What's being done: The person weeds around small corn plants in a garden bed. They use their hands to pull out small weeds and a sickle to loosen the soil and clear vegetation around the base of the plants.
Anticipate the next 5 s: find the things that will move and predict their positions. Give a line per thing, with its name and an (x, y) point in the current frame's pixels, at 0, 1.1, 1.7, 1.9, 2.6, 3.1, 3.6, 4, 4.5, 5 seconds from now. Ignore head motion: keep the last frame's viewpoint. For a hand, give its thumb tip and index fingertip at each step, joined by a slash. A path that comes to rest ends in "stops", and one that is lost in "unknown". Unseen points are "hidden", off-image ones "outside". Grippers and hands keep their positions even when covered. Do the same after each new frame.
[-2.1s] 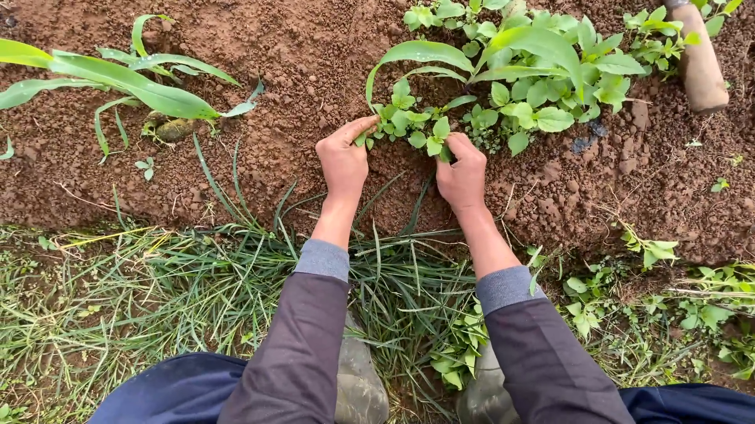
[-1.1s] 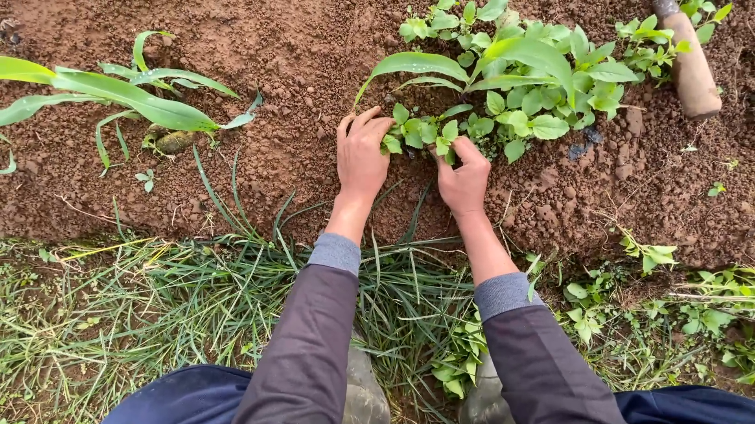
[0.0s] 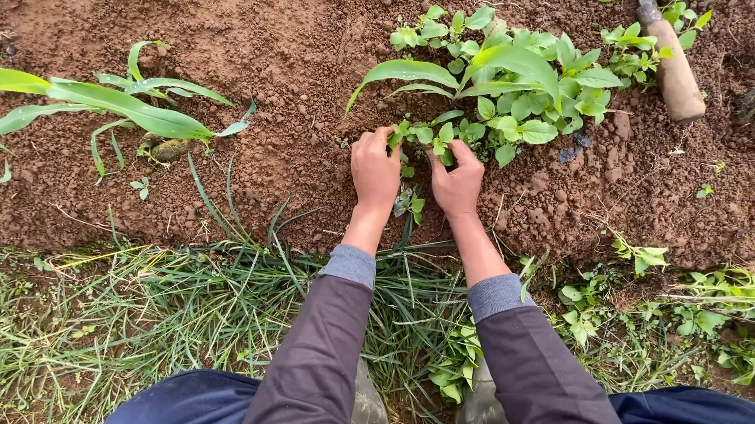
small leafy weed sprig: (440, 140) (424, 183) (439, 235) stops
left hand: (402, 147)/(390, 131) (392, 137)/(396, 111) (396, 132)/(400, 119) (396, 132)/(399, 119) (399, 194)/(403, 182) (421, 162)/(429, 156) (416, 159)/(425, 143) (402, 158)/(405, 134) (401, 159)/(410, 142) (404, 158)/(413, 144)
right hand: (433, 148)/(436, 149) (439, 181)/(422, 169) (431, 137)/(422, 125) (430, 132)/(427, 125) (406, 194)/(408, 182) (461, 158)/(464, 145) (464, 154)/(473, 137) (457, 159)/(459, 155) (493, 157)/(527, 138) (500, 157)/(506, 143)

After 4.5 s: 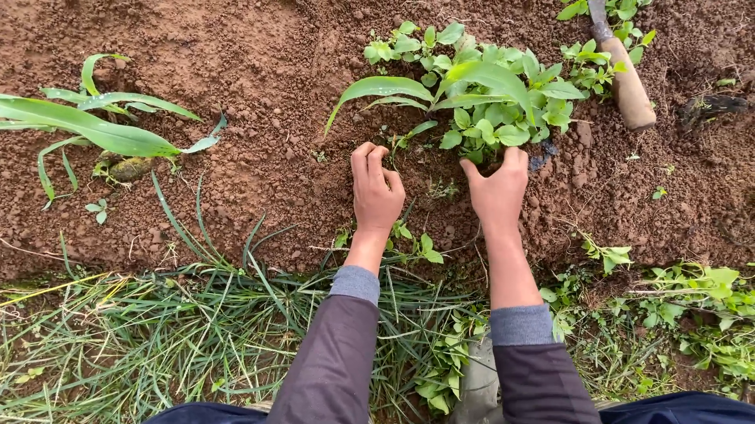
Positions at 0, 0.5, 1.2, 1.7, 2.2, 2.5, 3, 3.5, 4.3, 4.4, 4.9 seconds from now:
broad-leaved weed: (486, 134) (483, 134) (473, 153) (420, 263) stops
right hand: (469, 167)/(500, 149) (474, 167)/(479, 154) (468, 191)/(462, 180) (465, 143)/(486, 124) (460, 135)/(462, 133) (469, 186)/(468, 185) (432, 196)/(420, 186) (407, 149)/(405, 125) (419, 151)/(425, 149) (404, 157)/(405, 153) (392, 147)/(396, 143)

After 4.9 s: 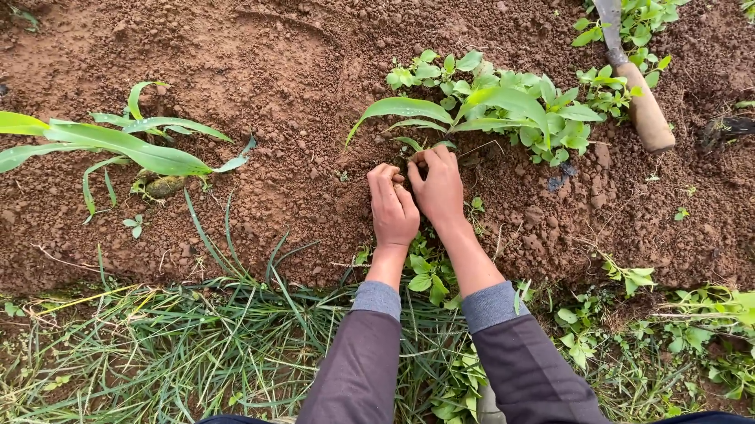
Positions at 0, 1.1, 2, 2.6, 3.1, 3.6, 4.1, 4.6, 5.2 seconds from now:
leafy weed bunch with soil on roots: (461, 72) (461, 72) (461, 72) (461, 72) (461, 72) (461, 72) (465, 73) (485, 66) (480, 40)
small leafy weed bunch: (414, 74) (414, 74) (414, 74) (414, 74) (414, 74) (414, 74) (414, 74) (428, 67) (424, 69)
left hand: (395, 183)/(402, 174) (383, 183)/(398, 171) (366, 215)/(385, 212) (366, 226)/(379, 216) (408, 209)/(424, 212) (413, 138)/(424, 137) (416, 122)/(423, 116) (417, 94)/(410, 76) (405, 70)/(417, 70)
right hand: (411, 166)/(414, 162) (449, 220)/(444, 213) (414, 250)/(400, 242) (413, 212)/(413, 206) (537, 205)/(536, 203) (497, 150)/(490, 137) (475, 102)/(470, 104) (480, 79)/(476, 82) (472, 61)/(470, 60)

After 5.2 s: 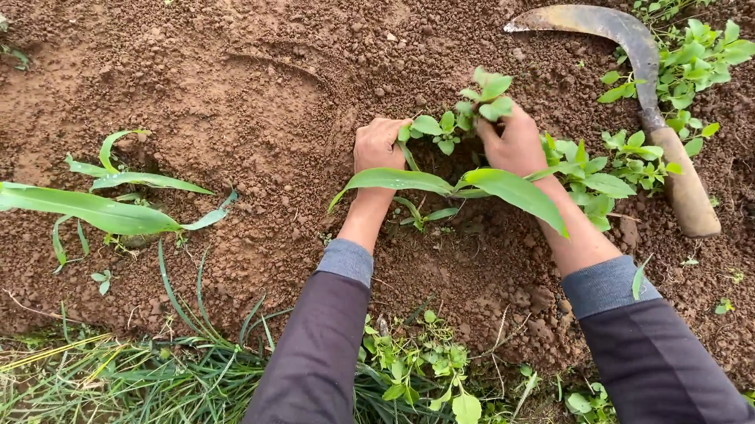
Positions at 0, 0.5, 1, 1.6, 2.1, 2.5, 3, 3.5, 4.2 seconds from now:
leafy weed bunch with soil on roots: (486, 99) (454, 128) (527, 98) (526, 109) (666, 103) (486, 335) (396, 399) (408, 393) (408, 393)
small leafy weed bunch: (422, 127) (391, 120) (416, 119) (391, 109) (394, 170) hidden hidden hidden hidden
left hand: (401, 128)/(414, 128) (384, 119)/(391, 119) (409, 136)/(399, 100) (374, 125)/(382, 108) (369, 188)/(404, 184) (412, 252)/(428, 243) (442, 219)/(433, 192) (445, 207)/(434, 195) (448, 198)/(445, 188)
right hand: (476, 123)/(474, 121) (459, 138)/(460, 128) (490, 111)/(503, 115) (494, 118)/(505, 146) (590, 126)/(584, 112) (458, 347)/(437, 335) (417, 390)/(409, 353) (497, 218)/(524, 197) (500, 174)/(499, 180)

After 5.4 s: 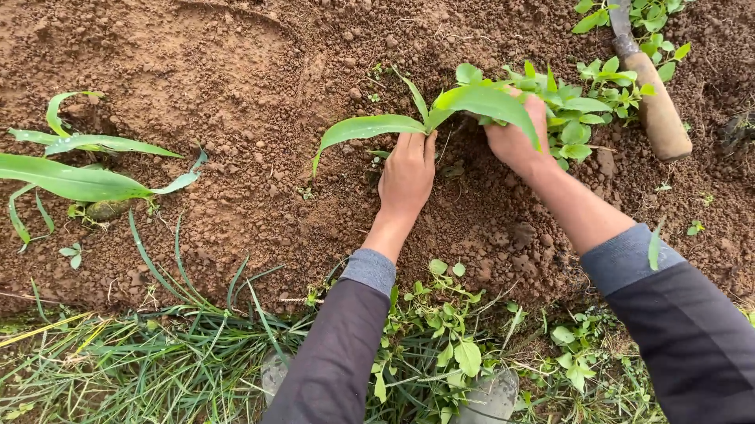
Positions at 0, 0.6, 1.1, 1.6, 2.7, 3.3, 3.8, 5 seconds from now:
bright green weed tuft: (478, 85) (428, 305) (428, 305) (428, 305) (428, 305) hidden hidden hidden
thin weed sprig: hidden (540, 83) (536, 88) (462, 204) (453, 243) hidden hidden hidden
thin brown twig: hidden hidden hidden hidden hidden (503, 169) (477, 134) (482, 271)
right hand: (481, 106)/(482, 123) (518, 135)/(505, 115) (511, 121)/(507, 121) (468, 214)/(467, 222) (515, 166)/(511, 173) (535, 150)/(526, 126) (530, 132)/(524, 129) (540, 155)/(546, 153)

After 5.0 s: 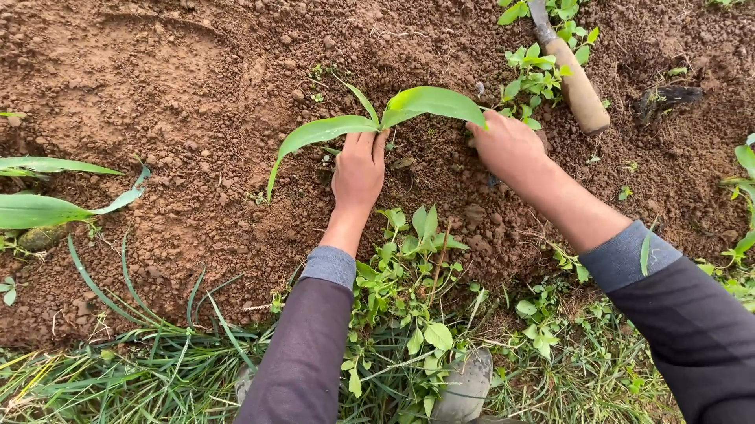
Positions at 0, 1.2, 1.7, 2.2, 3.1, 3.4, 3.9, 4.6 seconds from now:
straggly small-leaved weed: (519, 104) (521, 97) (479, 147) (493, 193) (493, 193) (493, 193) (463, 187) (469, 200)
bushy little weed: (536, 71) (536, 71) (536, 71) (536, 71) (536, 71) (536, 71) (536, 71) (513, 72)
right hand: (481, 141)/(487, 139) (486, 127)/(489, 126) (489, 157)/(488, 159) (487, 138)/(493, 136) (492, 138)/(489, 139) (474, 168)/(472, 175) (472, 160)/(472, 155) (531, 80)/(524, 82)

